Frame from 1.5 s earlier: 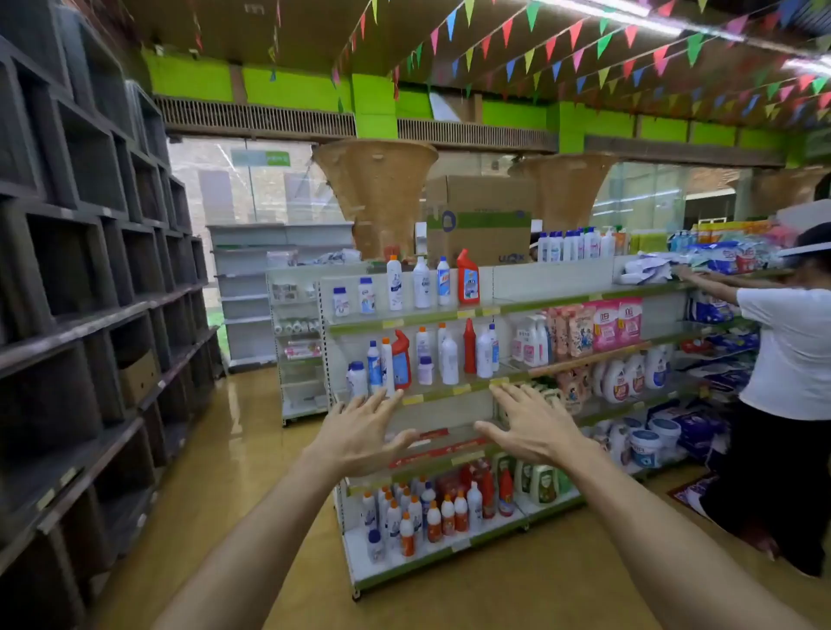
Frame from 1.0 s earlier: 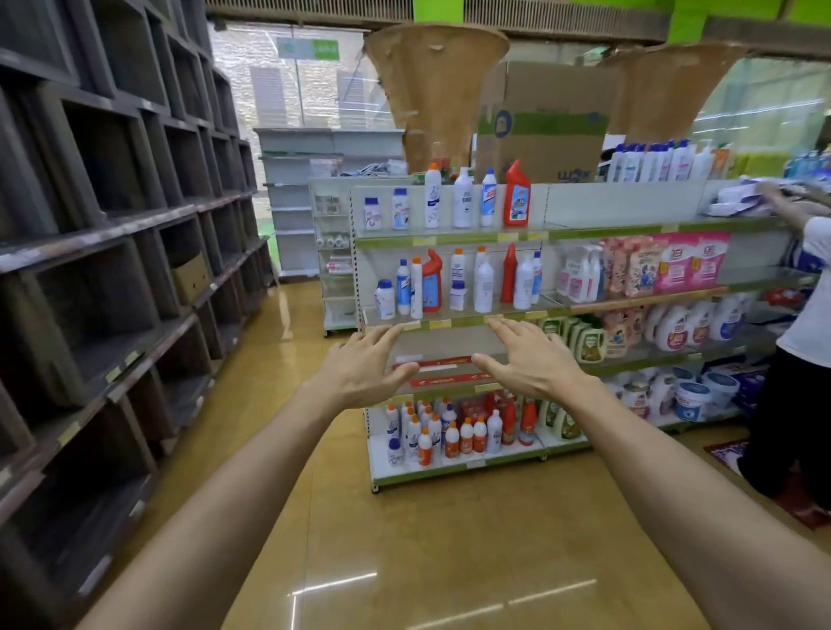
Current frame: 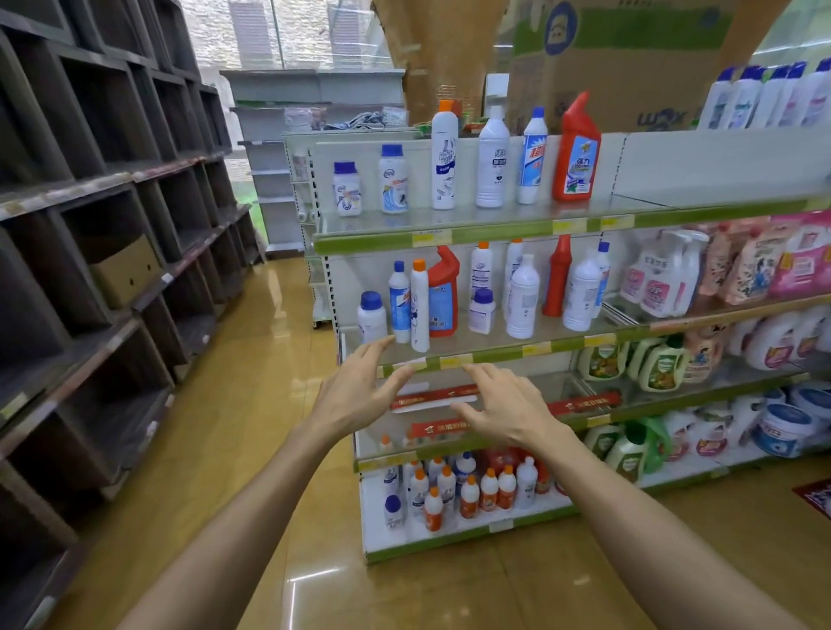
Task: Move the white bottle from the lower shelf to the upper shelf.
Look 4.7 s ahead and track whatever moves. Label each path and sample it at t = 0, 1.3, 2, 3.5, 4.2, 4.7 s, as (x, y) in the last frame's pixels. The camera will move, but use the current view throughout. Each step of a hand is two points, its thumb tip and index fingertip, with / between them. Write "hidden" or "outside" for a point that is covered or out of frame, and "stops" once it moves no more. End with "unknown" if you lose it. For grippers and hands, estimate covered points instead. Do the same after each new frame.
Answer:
tall white bottle with orange cap: (419, 307) (418, 306) (419, 210) (457, 149) (454, 159) (456, 159)
left hand: (410, 364)/(393, 331) (409, 316)/(393, 298) (412, 215)/(426, 229) (466, 172)/(461, 167) (465, 184)/(450, 174) (466, 184)/(452, 175)
right hand: (451, 400)/(462, 359) (417, 284)/(409, 275) (409, 133)/(414, 147) (452, 105)/(459, 101) (451, 121)/(456, 110) (454, 126)/(459, 112)

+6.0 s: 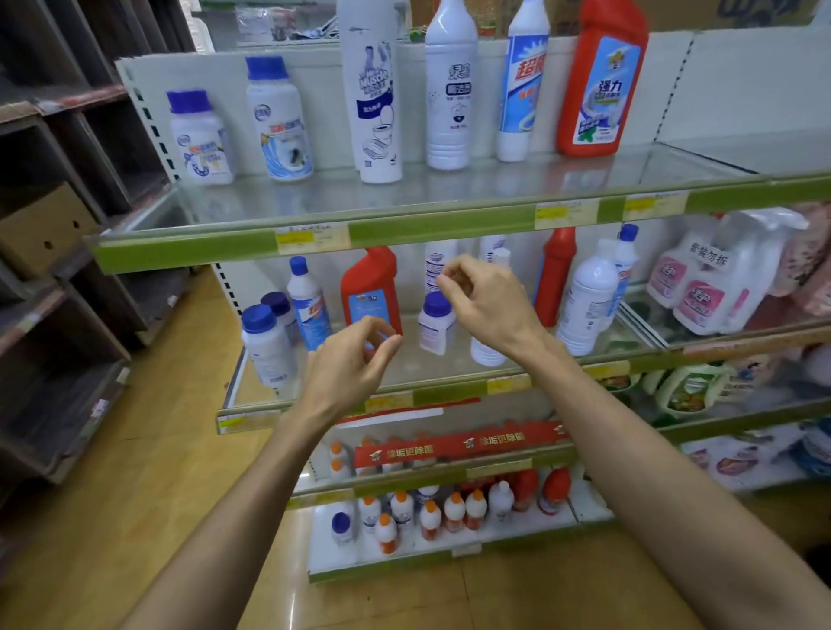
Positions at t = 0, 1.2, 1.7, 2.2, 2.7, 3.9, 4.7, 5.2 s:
white ribbed bottle with white cap: (487, 340) (473, 301) (502, 209) (501, 195) (479, 80) (464, 85) (474, 76) (474, 76)
left hand: (396, 335)/(389, 336) (528, 343)/(494, 300) (547, 238)/(531, 229) (538, 209)/(538, 218) (523, 131)/(489, 102) (480, 142)/(464, 120) (473, 144)/(461, 126) (508, 314)/(510, 316)
right hand: (441, 277)/(447, 286) (515, 246)/(519, 230) (546, 45)/(528, 102) (542, 18)/(535, 78) outside outside/(477, 3) (509, 42)/(510, 35) (553, 265)/(550, 265)

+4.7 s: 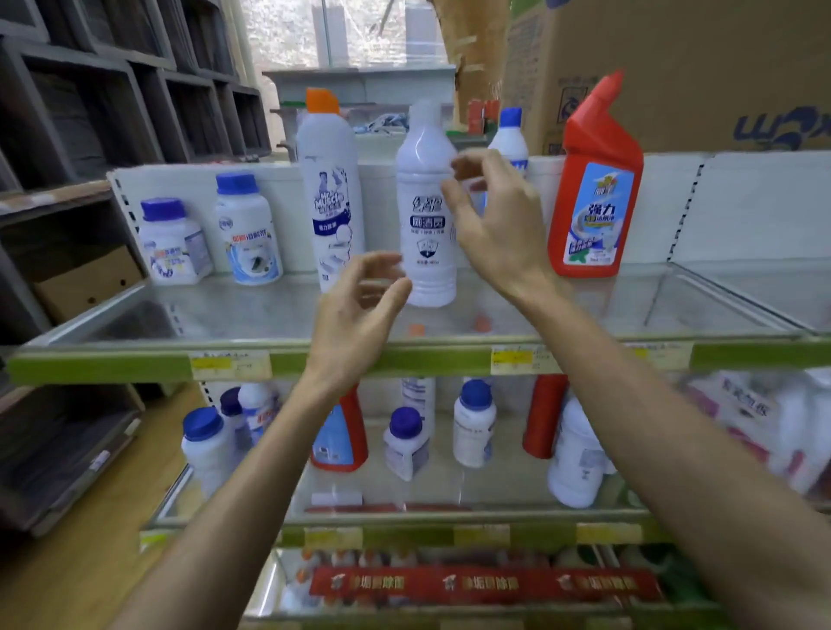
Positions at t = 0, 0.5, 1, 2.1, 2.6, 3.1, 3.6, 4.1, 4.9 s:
white ribbed bottle with white cap: (576, 455) (576, 455) (616, 444) (600, 373) (472, 351) (450, 290) (443, 208) (427, 228) (430, 219)
left hand: (407, 283)/(399, 261) (459, 471)/(463, 473) (611, 395)/(594, 375) (567, 240)/(575, 215) (421, 208)/(440, 228) (437, 126)/(457, 132) (451, 130)/(428, 117) (421, 161)/(403, 158) (427, 165)/(403, 156)
right hand: (449, 181)/(456, 171) (511, 421)/(510, 419) (654, 449)/(651, 449) (570, 454)/(583, 361) (437, 423)/(499, 325) (421, 365)/(458, 297) (412, 256)/(452, 221) (393, 267)/(437, 239) (397, 271)/(440, 237)

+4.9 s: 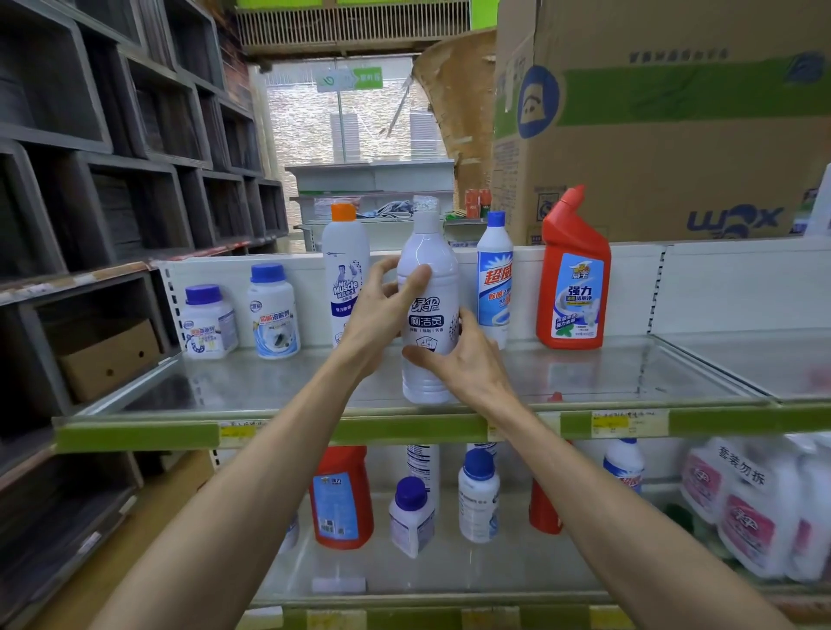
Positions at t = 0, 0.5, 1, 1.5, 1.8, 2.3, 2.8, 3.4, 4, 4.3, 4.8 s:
slim white bottle with blue cap and blue label: (623, 470) (623, 470) (623, 470) (623, 470) (638, 492) (636, 498) (596, 441) (577, 428) (544, 273) (519, 282) (510, 293)
left hand: (426, 267)/(407, 257) (367, 359)/(378, 356) (425, 503)/(437, 511) (549, 543)/(555, 549) (567, 541)/(575, 549) (642, 568)/(594, 507) (566, 461)/(629, 478) (568, 452)/(570, 461) (535, 317)/(517, 303) (525, 338)/(508, 315) (524, 344)/(508, 321)
right hand: (403, 349)/(439, 319) (478, 367)/(485, 364) (539, 493)/(539, 505) (643, 449)/(653, 435) (618, 458)/(624, 455) (640, 449)/(633, 437) (607, 332)/(577, 353) (578, 326)/(569, 334) (547, 186)/(535, 219) (512, 203)/(515, 239) (503, 223)/(499, 238)

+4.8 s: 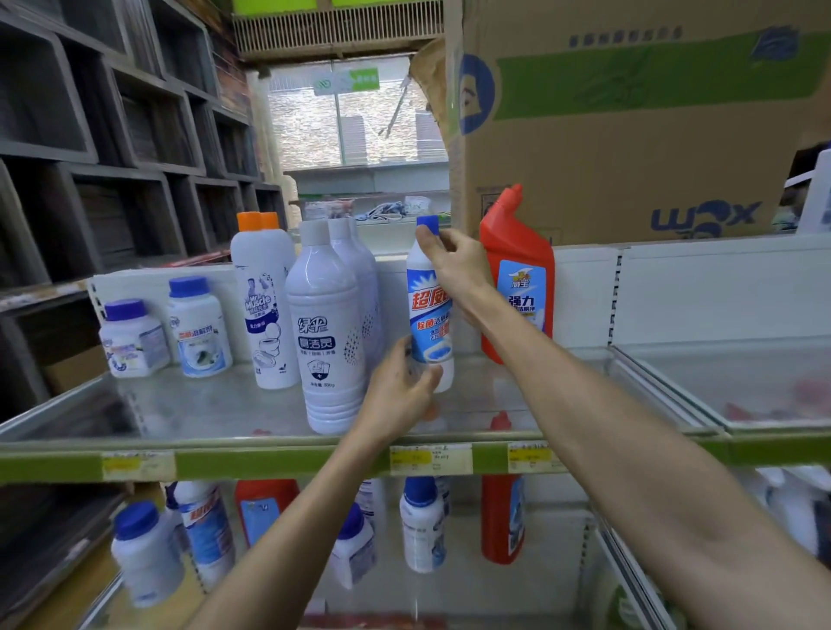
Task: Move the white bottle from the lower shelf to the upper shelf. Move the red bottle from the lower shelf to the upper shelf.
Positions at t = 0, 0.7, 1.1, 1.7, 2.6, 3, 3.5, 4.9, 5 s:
red angled-neck bottle: (503, 516) (503, 516) (503, 519) (492, 522) (483, 526) (471, 461) (462, 527) (534, 290) (539, 279)
left hand: (440, 365)/(427, 337) (369, 602)/(378, 591) (412, 559)/(417, 554) (413, 584)/(419, 575) (447, 593)/(458, 550) (473, 538)/(434, 499) (418, 588)/(482, 548) (522, 361)/(506, 336) (525, 337)/(509, 319)
right hand: (416, 229)/(422, 245) (483, 583)/(479, 577) (480, 466)/(490, 447) (472, 527)/(482, 485) (505, 444)/(510, 425) (480, 347)/(505, 354) (444, 370)/(438, 399) (476, 186)/(524, 175) (514, 175)/(540, 174)

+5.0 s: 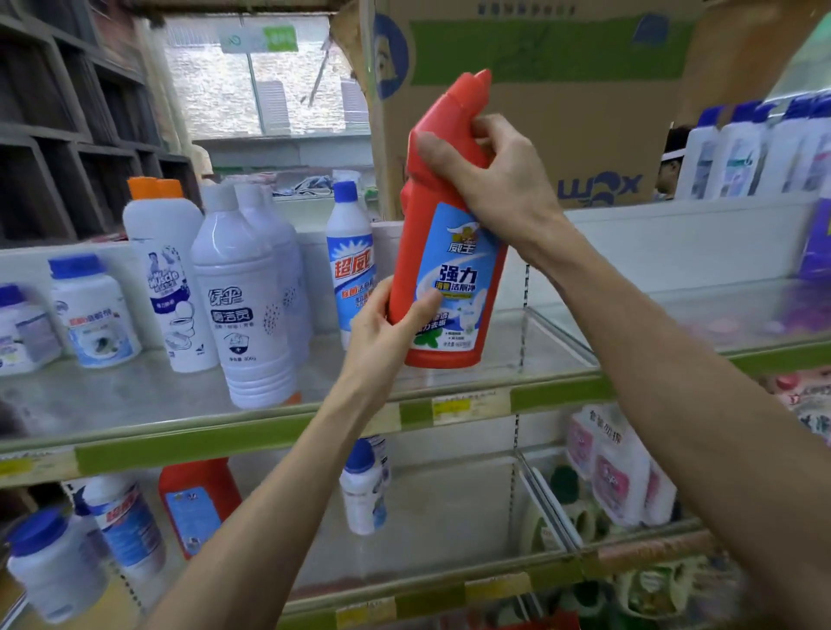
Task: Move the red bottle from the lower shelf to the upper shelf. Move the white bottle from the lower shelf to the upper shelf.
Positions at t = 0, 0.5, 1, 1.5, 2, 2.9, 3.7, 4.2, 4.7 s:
red angled-neck bottle: (449, 240) (456, 261) (445, 255) (446, 254) (447, 264) stops
short white bottle with blue cap: (362, 488) (362, 488) (362, 488) (362, 488) (362, 488) (352, 495) (241, 587) (167, 625) (29, 591)
left hand: (440, 296)/(427, 281) (454, 298)/(443, 288) (442, 287)/(428, 278) (446, 287)/(428, 277) (391, 423)/(403, 413) (221, 613)/(229, 604) (227, 613)/(268, 571) (119, 628)/(203, 609) outside/(63, 607)
right hand: (418, 136)/(446, 138) (454, 196)/(453, 211) (445, 195)/(445, 205) (444, 196)/(446, 207) (486, 345)/(484, 349) (338, 474)/(354, 451) (215, 500)/(265, 491) (155, 491)/(193, 498) (25, 451)/(68, 465)

